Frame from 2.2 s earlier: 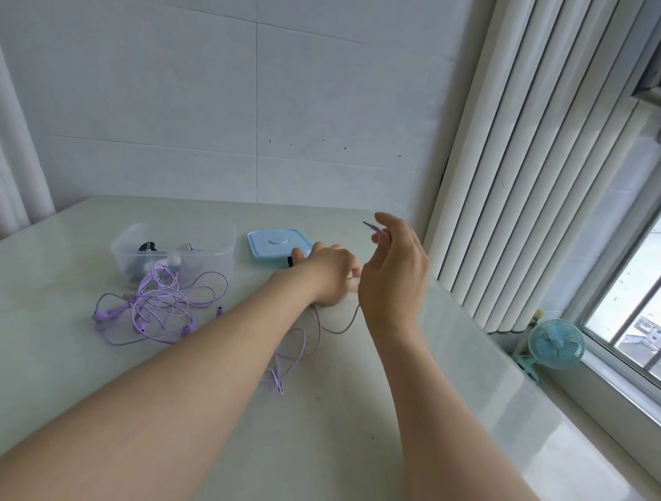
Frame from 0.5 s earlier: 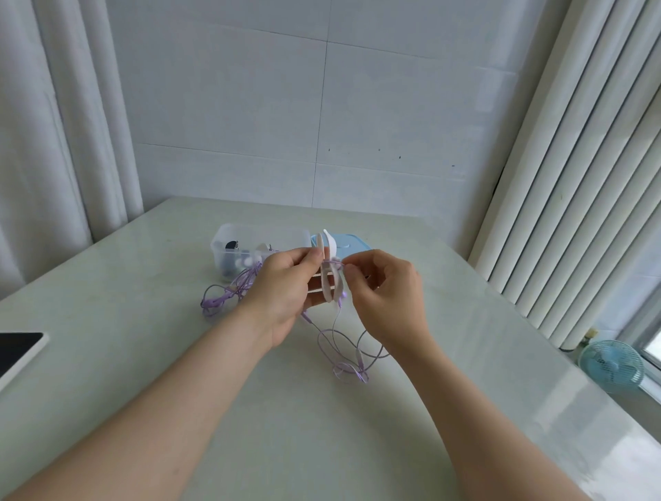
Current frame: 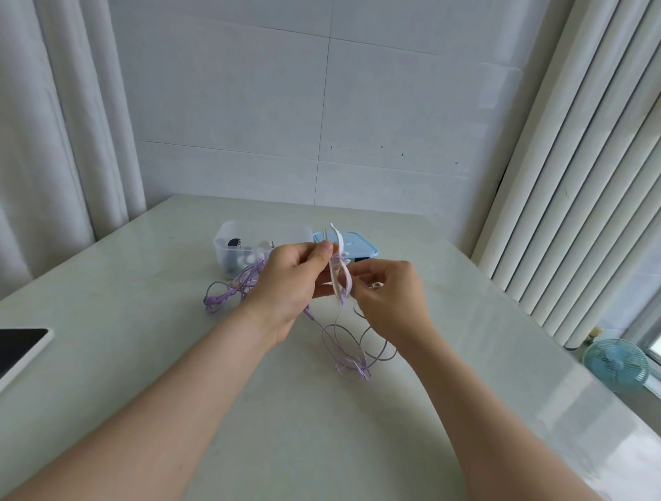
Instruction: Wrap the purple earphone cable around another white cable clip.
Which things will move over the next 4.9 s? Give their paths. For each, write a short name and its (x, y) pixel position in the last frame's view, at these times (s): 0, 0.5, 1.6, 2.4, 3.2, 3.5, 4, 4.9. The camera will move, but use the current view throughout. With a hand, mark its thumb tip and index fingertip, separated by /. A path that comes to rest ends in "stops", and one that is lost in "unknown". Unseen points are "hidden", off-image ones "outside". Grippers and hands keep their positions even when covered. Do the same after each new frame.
white cable clip: (337, 263) (314, 255) (343, 288) (353, 265) (331, 275) (352, 290) (336, 257) (348, 295)
purple wired earphones: (351, 339) (345, 344) (356, 345) (357, 341) (364, 357) (367, 356) (363, 355) (355, 349)
left hand: (326, 244)/(342, 258) (302, 237)/(319, 255) (342, 275)/(348, 289) (343, 254)/(355, 252) (329, 261)/(335, 267) (358, 280)/(362, 281) (333, 251)/(336, 245) (346, 300)/(358, 291)
right hand: (343, 272)/(340, 275) (334, 296)/(329, 302) (366, 260)/(358, 260) (375, 259)/(372, 268) (364, 244)/(353, 261) (387, 244)/(382, 253) (358, 288)/(348, 308) (365, 255)/(381, 272)

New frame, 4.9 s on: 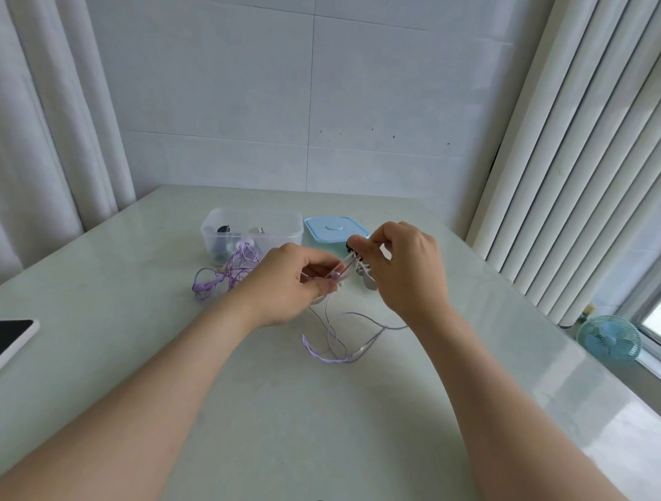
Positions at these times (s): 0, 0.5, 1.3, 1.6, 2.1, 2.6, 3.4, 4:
white cable clip: (338, 277) (328, 232) (333, 264) (334, 268) (329, 235) (313, 246) (331, 257) (345, 273)
purple wired earphones: (346, 331) (342, 332) (349, 341) (349, 343) (346, 334) (345, 336) (345, 339) (363, 328)
left hand: (336, 282)/(348, 273) (328, 233)/(333, 227) (334, 269)/(337, 260) (337, 273)/(339, 272) (328, 240)/(330, 232) (322, 246)/(312, 245) (334, 247)/(337, 250) (346, 273)/(354, 261)
right hand: (353, 236)/(370, 253) (356, 249)/(364, 276) (362, 234)/(360, 237) (362, 237)/(359, 237) (362, 262)/(361, 282) (336, 267)/(332, 286) (345, 254)/(340, 275) (366, 227)/(373, 249)

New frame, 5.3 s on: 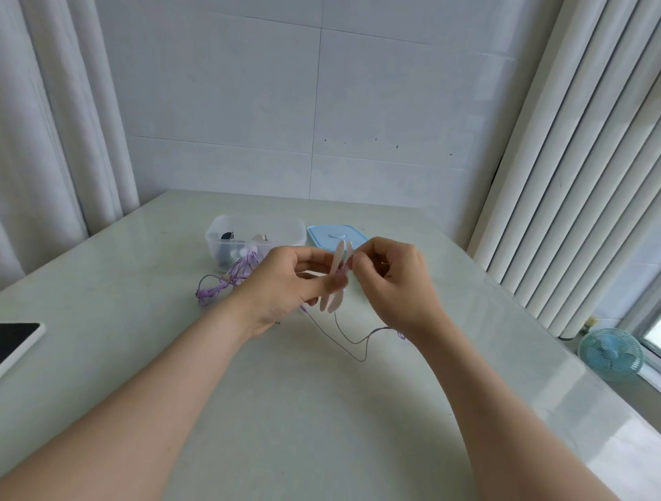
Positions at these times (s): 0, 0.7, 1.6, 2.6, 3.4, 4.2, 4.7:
white cable clip: (337, 274) (351, 282) (345, 276) (317, 243) (345, 273) (292, 235) (313, 238)
purple wired earphones: (351, 331) (355, 331) (364, 323) (330, 299) (358, 294) (320, 275) (331, 282)
left hand: (348, 276)/(345, 266) (348, 291)/(352, 271) (352, 275)/(350, 266) (314, 232)/(316, 237) (343, 272)/(352, 269) (287, 233)/(286, 229) (313, 235)/(309, 228)
right hand: (363, 262)/(356, 277) (373, 260)/(356, 261) (367, 247)/(369, 270) (336, 276)/(326, 293) (384, 233)/(407, 261) (388, 228)/(366, 258) (338, 276)/(332, 279)

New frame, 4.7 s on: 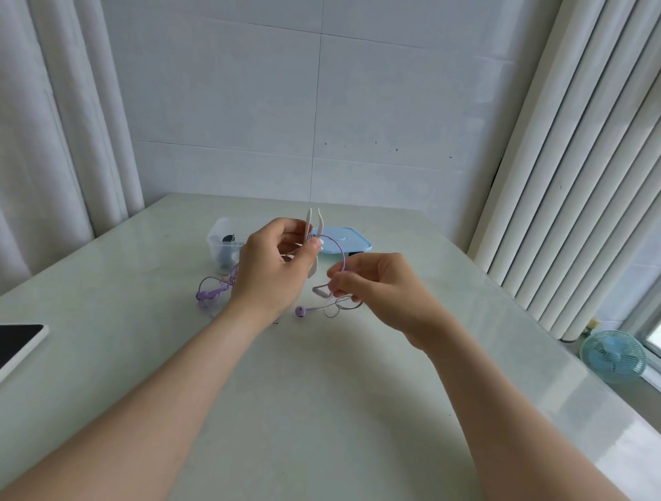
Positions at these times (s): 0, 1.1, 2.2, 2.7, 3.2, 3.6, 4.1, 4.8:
white cable clip: (314, 240) (298, 235) (294, 233) (286, 231) (290, 234) (320, 251) (292, 242) (320, 244)
purple wired earphones: (333, 284) (350, 279) (354, 267) (348, 270) (342, 259) (373, 262) (366, 266) (344, 301)
left hand: (314, 237)/(310, 230) (296, 227)/(287, 228) (295, 227)/(286, 227) (287, 224)/(280, 225) (289, 227)/(281, 228) (320, 245)/(314, 240) (288, 244)/(289, 235) (311, 248)/(323, 245)
right hand: (340, 278)/(333, 280) (344, 289)/(339, 276) (358, 250)/(353, 259) (343, 265)/(341, 275) (375, 239)/(367, 242) (398, 237)/(385, 237) (382, 244)/(375, 239) (414, 268)/(397, 255)

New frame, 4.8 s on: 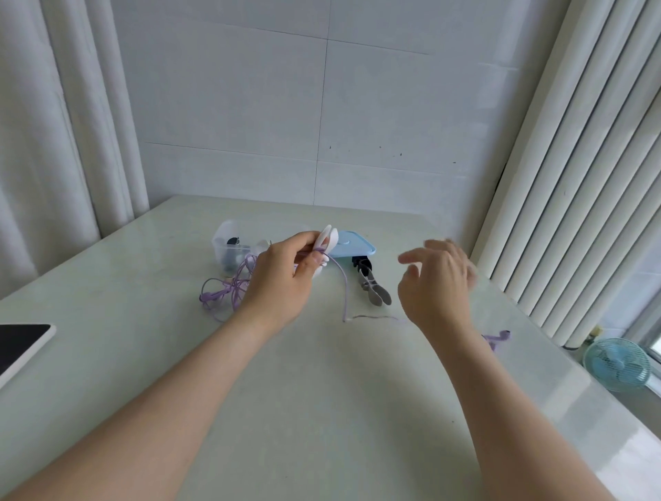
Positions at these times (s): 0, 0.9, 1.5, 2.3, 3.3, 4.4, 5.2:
white cable clip: (324, 248) (350, 265) (325, 271) (356, 272) (350, 290) (324, 267) (351, 278)
purple wired earphones: (347, 305) (359, 271) (338, 273) (359, 269) (364, 278) (332, 275) (354, 277)
left hand: (315, 252)/(327, 249) (346, 266)/(350, 252) (335, 265)/(328, 261) (353, 275)/(355, 265) (362, 291)/(361, 282) (332, 253)/(321, 258) (348, 284)/(357, 270)
right hand: (418, 273)/(400, 260) (378, 272)/(367, 285) (369, 262)/(368, 278) (390, 263)/(379, 259) (388, 241)/(383, 264) (352, 262)/(343, 274) (381, 270)/(369, 272)

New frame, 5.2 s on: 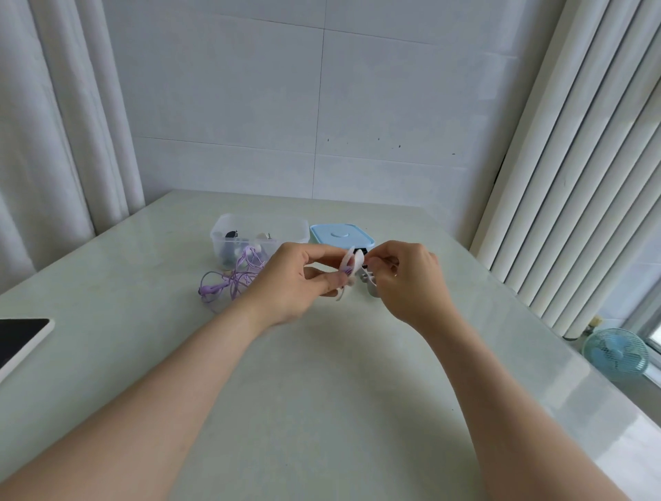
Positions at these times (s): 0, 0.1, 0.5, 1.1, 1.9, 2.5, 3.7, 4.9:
white cable clip: (349, 270) (348, 261) (325, 250) (340, 280) (343, 278) (343, 276) (337, 271) (332, 247)
purple wired earphones: (352, 269) (354, 266) (329, 257) (344, 279) (351, 276) (350, 273) (342, 267) (332, 252)
left hand: (346, 275)/(356, 261) (345, 263)/(352, 251) (324, 239)/(318, 241) (357, 289)/(345, 270) (350, 284)/(352, 280) (341, 280)/(346, 291) (337, 263)/(322, 290) (221, 234)/(239, 217)
right hand: (380, 261)/(367, 264) (379, 267)/(363, 274) (339, 292)/(329, 307) (359, 255)/(360, 268) (363, 256)/(353, 256) (361, 254)/(361, 255) (366, 264)/(342, 259) (334, 261)/(325, 252)

